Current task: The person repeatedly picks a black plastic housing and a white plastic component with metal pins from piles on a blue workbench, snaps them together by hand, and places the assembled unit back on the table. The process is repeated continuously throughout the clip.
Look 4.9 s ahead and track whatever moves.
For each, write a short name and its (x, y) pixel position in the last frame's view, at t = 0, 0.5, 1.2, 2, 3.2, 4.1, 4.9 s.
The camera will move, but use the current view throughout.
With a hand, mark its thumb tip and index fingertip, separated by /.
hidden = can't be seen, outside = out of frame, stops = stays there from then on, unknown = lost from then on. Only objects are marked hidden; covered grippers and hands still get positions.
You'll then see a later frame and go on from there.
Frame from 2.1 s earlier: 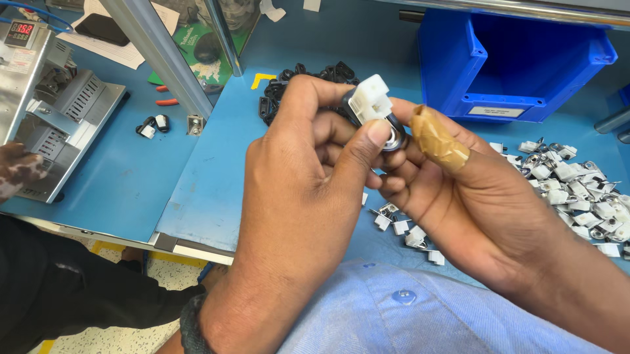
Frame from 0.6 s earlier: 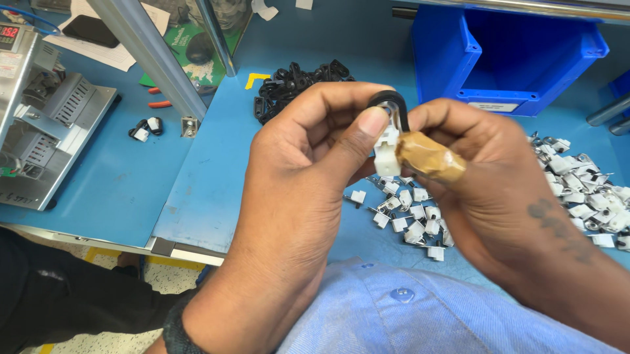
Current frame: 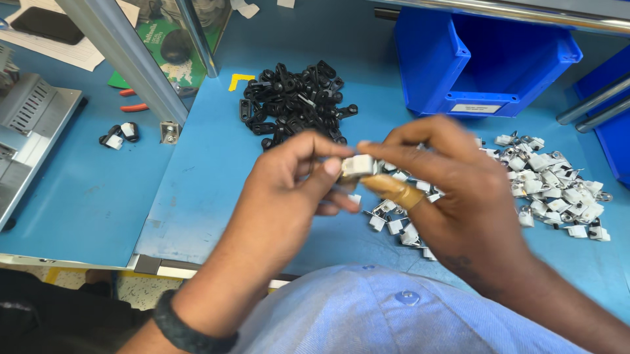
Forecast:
black and white assembled connector: (358, 167) (136, 159) (120, 158) (120, 158) hidden hidden hidden
black plastic housing: hidden hidden (306, 127) (398, 157) (385, 138) (420, 163) (545, 126)
white component with metal pins: (353, 201) (353, 201) (368, 219) (418, 155) (416, 139) (428, 152) (568, 106)
left hand: (337, 164)/(347, 165) (152, 171)/(135, 159) (311, 135)/(313, 121) (408, 153)/(390, 159) (413, 174)/(380, 107) (432, 180)/(424, 134) (590, 134)/(554, 83)
right hand: (376, 186)/(367, 143) (382, 207)/(379, 196) (366, 228)/(363, 219) (417, 173)/(411, 151) (446, 133)/(429, 113) (452, 125)/(403, 148) (595, 142)/(531, 116)

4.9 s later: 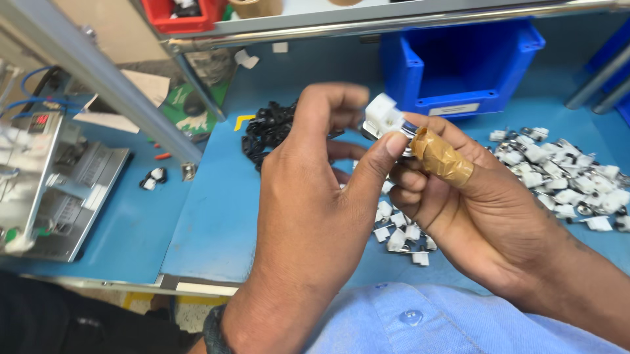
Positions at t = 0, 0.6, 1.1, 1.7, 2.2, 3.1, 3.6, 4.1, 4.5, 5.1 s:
black plastic housing: (386, 133) (479, 150) (479, 163) (357, 177) (272, 141) (266, 191) (270, 234) (162, 195) stops
white component with metal pins: (384, 115) (495, 135) (483, 191) (342, 199) (249, 163) (256, 182) (266, 228) (156, 199) stops
pile of black plastic housings: (271, 133) (271, 133) (271, 133) (271, 133) (271, 133) (271, 133) (271, 133) (271, 133) (271, 133) (285, 135)
left hand: (399, 137)/(367, 99) (565, 153)/(536, 121) (523, 180)/(498, 156) (307, 168)/(324, 172) (193, 145)/(212, 144) (237, 180)/(248, 184) (240, 225)/(246, 225) (170, 219)/(143, 210) (236, 142)/(219, 125) (271, 117)/(271, 110)
right hand: (433, 140)/(400, 122) (565, 177)/(502, 148) (565, 163)/(513, 142) (352, 145)/(362, 165) (249, 137)/(246, 142) (230, 195)/(240, 173) (252, 234)/(259, 222) (302, 223)/(306, 222) (324, 104)/(328, 103) (295, 121)/(305, 113)

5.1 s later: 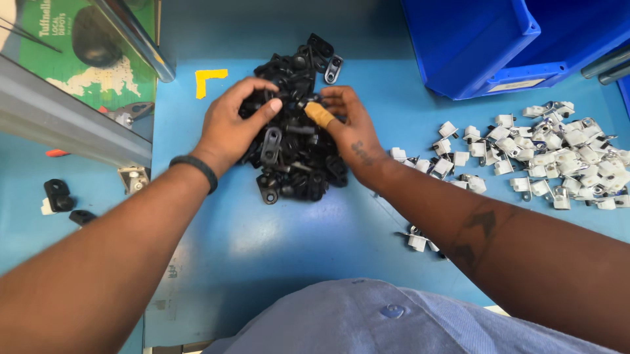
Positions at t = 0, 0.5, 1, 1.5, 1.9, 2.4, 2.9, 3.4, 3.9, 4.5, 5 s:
pile of black plastic housings: (293, 128) (276, 176) (289, 171) (279, 200) (295, 282) (314, 272) outside stops
black plastic housing: hidden hidden hidden hidden hidden hidden (240, 201) (329, 271) (406, 342) outside hidden
white component with metal pins: (476, 263) (476, 263) (476, 263) (476, 263) (476, 263) (476, 263) (483, 268) (485, 255) (423, 295) (618, 296) outside
left hand: (279, 105)/(274, 90) (234, 110)/(237, 94) (284, 76)/(288, 66) (241, 149)/(252, 128) (247, 184)/(251, 155) (286, 166)/(279, 148) (264, 198)/(260, 187) (334, 290)/(332, 255) (426, 353)/(418, 293) unknown
right hand: (315, 111)/(322, 95) (315, 104)/(311, 77) (282, 72)/(293, 64) (269, 196)/(267, 143) (314, 263)/(316, 192) (433, 316)/(445, 278) (482, 282)/(496, 272) (485, 275)/(492, 262) outside/(469, 351) outside unknown

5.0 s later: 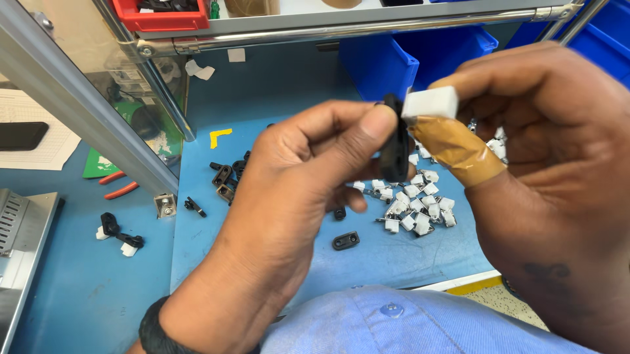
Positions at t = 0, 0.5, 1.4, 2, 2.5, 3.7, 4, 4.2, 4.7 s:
black plastic housing: (393, 140) (365, 153) (381, 127) (369, 154) (390, 162) outside outside outside outside
white component with metal pins: (430, 103) (397, 138) (405, 110) (378, 144) (392, 141) outside outside outside outside
left hand: (380, 120)/(396, 127) (374, 137)/(378, 123) (399, 151)/(380, 85) (382, 177)/(376, 118) (399, 171)/(397, 124) outside outside outside outside
right hand: (418, 117)/(443, 76) (403, 159)/(413, 115) (431, 123)/(417, 98) (393, 155)/(386, 146) (410, 148)/(397, 151) outside/(600, 101) outside/(626, 99) outside/(623, 104) outside

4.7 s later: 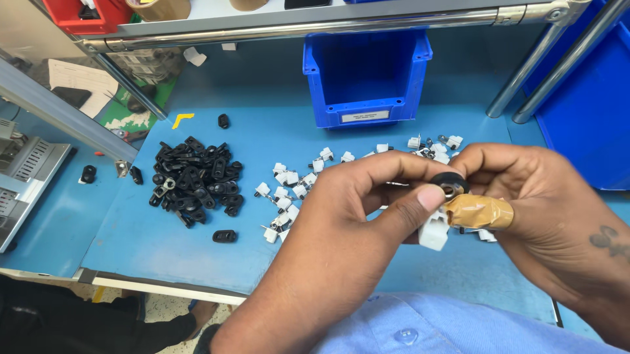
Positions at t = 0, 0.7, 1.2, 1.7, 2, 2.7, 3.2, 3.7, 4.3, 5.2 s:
black plastic housing: (446, 191) (395, 156) (317, 216) (187, 231) (59, 192) hidden hidden hidden hidden hidden
white component with metal pins: (434, 230) (392, 180) (315, 210) (194, 227) (63, 187) hidden hidden hidden hidden hidden
black plastic housing: (136, 175) (136, 175) (136, 175) (136, 175) (136, 175) (132, 164) (138, 195) (283, 214) (389, 191) (437, 124)
white component with metal pins: (263, 190) (263, 190) (263, 190) (263, 190) (263, 190) (263, 183) (255, 194) (300, 218) (413, 194) (443, 139)
left hand: (439, 191)/(451, 182) (379, 152)/(390, 140) (295, 206)/(312, 204) (166, 229)/(181, 224) (70, 196)/(63, 189) (140, 162)/(129, 158) (145, 195)/(146, 185) (290, 207)/(299, 200) (399, 197)/(410, 174) (441, 176)/(449, 109)
right hand: (460, 205)/(445, 190) (432, 178)/(419, 170) (319, 246)/(308, 198) (162, 245)/(165, 218) (183, 210)/(198, 196) (245, 181)/(257, 176) (249, 196)/(245, 186) (295, 227)/(291, 204) (424, 215)/(418, 183) (462, 158)/(467, 133)

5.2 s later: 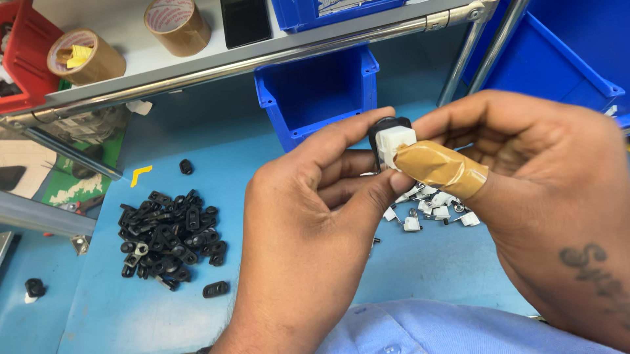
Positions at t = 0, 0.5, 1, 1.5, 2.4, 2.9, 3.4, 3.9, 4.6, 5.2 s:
black plastic housing: (388, 138) (371, 173) (336, 169) (331, 178) (314, 209) (180, 197) (170, 270) (41, 285) stops
white component with metal pins: (396, 146) (371, 166) (360, 164) (323, 160) (321, 243) (185, 228) (172, 264) (44, 277) stops
black plastic housing: (216, 289) (216, 289) (216, 289) (216, 289) (216, 289) (216, 289) (216, 289) (216, 289) (226, 271) (264, 227)
white component with metal pins: (363, 233) (363, 233) (363, 233) (363, 233) (363, 233) (363, 233) (363, 233) (371, 233) (303, 250) (252, 244)
left hand: (404, 183)/(394, 117) (383, 209)/(375, 163) (369, 215)/(327, 187) (353, 205)/(300, 178) (270, 237)/(289, 214) (84, 231)/(113, 208) (128, 274)/(142, 269) (65, 274)/(52, 266) (220, 268)/(212, 263) (236, 238)/(255, 220)
right hand: (418, 162)/(416, 136) (418, 194)/(394, 183) (417, 216)/(370, 179) (400, 201)/(342, 175) (316, 225)/(312, 212) (146, 221)/(150, 224) (165, 288)/(169, 270) (358, 243)/(362, 224) (294, 267)/(295, 251) (241, 261)/(238, 235)

